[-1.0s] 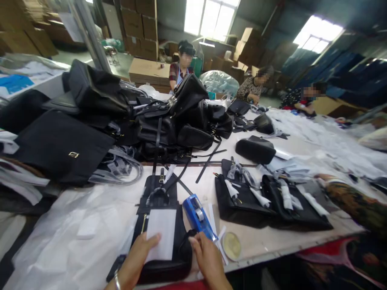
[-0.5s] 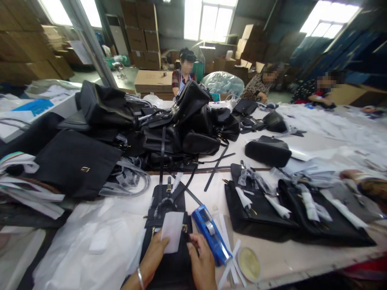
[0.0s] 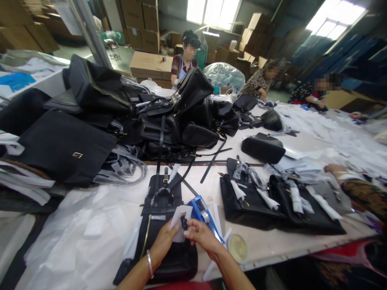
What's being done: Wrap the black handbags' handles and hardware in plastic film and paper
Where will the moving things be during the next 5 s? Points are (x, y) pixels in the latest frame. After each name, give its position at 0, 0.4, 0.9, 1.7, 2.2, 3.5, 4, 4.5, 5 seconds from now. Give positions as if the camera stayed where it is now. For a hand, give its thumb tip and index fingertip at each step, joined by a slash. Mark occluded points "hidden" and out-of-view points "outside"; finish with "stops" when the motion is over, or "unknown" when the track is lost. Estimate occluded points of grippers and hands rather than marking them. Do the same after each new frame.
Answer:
white wrapping paper sheet: (180, 221) (183, 226) (188, 223) (195, 230) (195, 235) (196, 228) (194, 224) (192, 228) (192, 226)
black backpack with gold zipper and straps: (163, 234) (164, 228) (164, 226) (165, 220) (164, 225) (163, 222) (165, 202) (163, 224) (163, 223)
left hand: (181, 224)/(184, 217) (186, 227)/(191, 218) (193, 228)/(196, 220) (196, 231)/(202, 235) (196, 236)/(203, 233) (200, 221)/(200, 216) (198, 217)/(197, 214) (196, 219)/(200, 220) (194, 220)/(195, 213)
right hand: (185, 233)/(186, 227) (191, 225)/(191, 220) (194, 211)/(195, 201) (202, 221)/(199, 212) (202, 221)/(199, 216) (200, 215)/(200, 211) (200, 215)/(200, 210) (200, 216)/(194, 215) (196, 213)/(195, 217)

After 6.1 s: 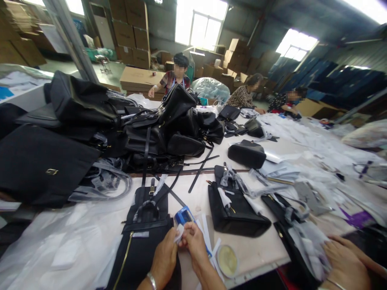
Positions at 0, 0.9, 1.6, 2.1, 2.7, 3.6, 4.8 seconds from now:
white wrapping paper sheet: (179, 234) (172, 248) (172, 249) (173, 248) (170, 250) (173, 253) (171, 246)
left hand: (174, 242)/(179, 233) (179, 236)/(174, 232) (179, 237)/(173, 233) (179, 237)/(175, 235) (175, 237)/(174, 236) (179, 238)/(178, 235) (178, 247)/(179, 250)
right hand: (182, 229)/(185, 229) (209, 235)/(207, 232) (215, 263)/(215, 271) (210, 250)/(206, 251) (183, 236)/(183, 225) (180, 227)/(179, 233) (205, 257)/(201, 249)

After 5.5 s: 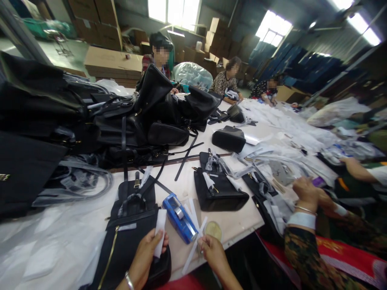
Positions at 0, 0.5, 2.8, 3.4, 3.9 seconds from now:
white wrapping paper sheet: (160, 231) (161, 231) (144, 224) stops
black backpack with gold zipper and straps: (134, 236) (133, 238) (123, 223) stops
right hand: (200, 239)/(200, 247) (179, 235)/(173, 236) (128, 209)/(128, 206) (89, 200)/(93, 202) (90, 205)/(94, 208)

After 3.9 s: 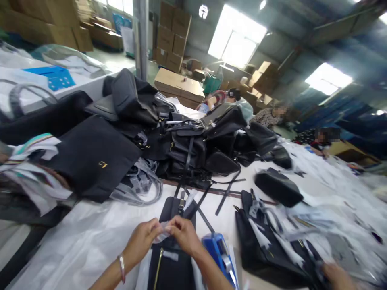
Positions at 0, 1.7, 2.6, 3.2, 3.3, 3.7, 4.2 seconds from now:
black backpack with gold zipper and straps: (173, 254) (178, 211) (175, 254) (174, 257) (174, 257) (175, 259) (175, 241)
clear plastic strap sleeve: (161, 231) (166, 207) (141, 255) (145, 258) (146, 256) (154, 252) (155, 232)
right hand: (168, 227)/(168, 230) (172, 187)/(169, 188) (196, 242)/(192, 251) (189, 242)/(189, 247) (187, 240)/(187, 245) (162, 247)/(153, 233) (164, 234)/(156, 214)

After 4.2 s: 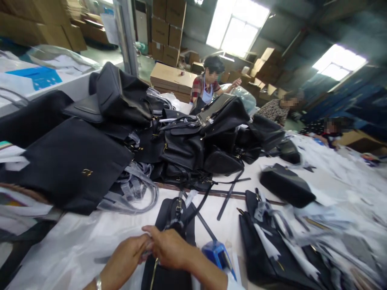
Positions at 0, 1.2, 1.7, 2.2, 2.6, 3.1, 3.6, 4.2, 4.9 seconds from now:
black backpack with gold zipper and straps: (172, 254) hidden (154, 285) outside outside outside outside outside outside
clear plastic strap sleeve: (147, 248) (129, 206) (121, 211) stops
clear plastic strap sleeve: hidden hidden hidden (109, 279) outside outside outside outside outside
left hand: (150, 242)/(149, 257) (148, 206)/(151, 202) outside (106, 282)/outside outside outside outside outside outside

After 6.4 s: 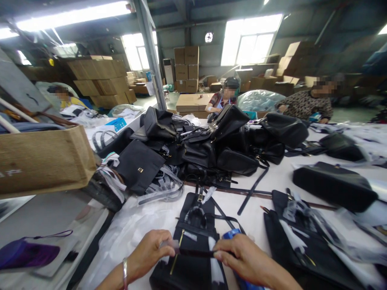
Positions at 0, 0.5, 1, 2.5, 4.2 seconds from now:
black backpack with gold zipper and straps: (193, 246) (197, 237) (193, 216) (184, 198) (175, 262)
clear plastic strap sleeve: (171, 246) (183, 253) (174, 233) (177, 179) outside
left hand: (174, 250)/(173, 254) (183, 254)/(181, 267) (178, 224)/(174, 240) (174, 182)/(176, 185) outside
right hand: (220, 254)/(225, 269) (194, 259)/(186, 245) (187, 230)/(182, 227) (185, 181)/(186, 183) outside

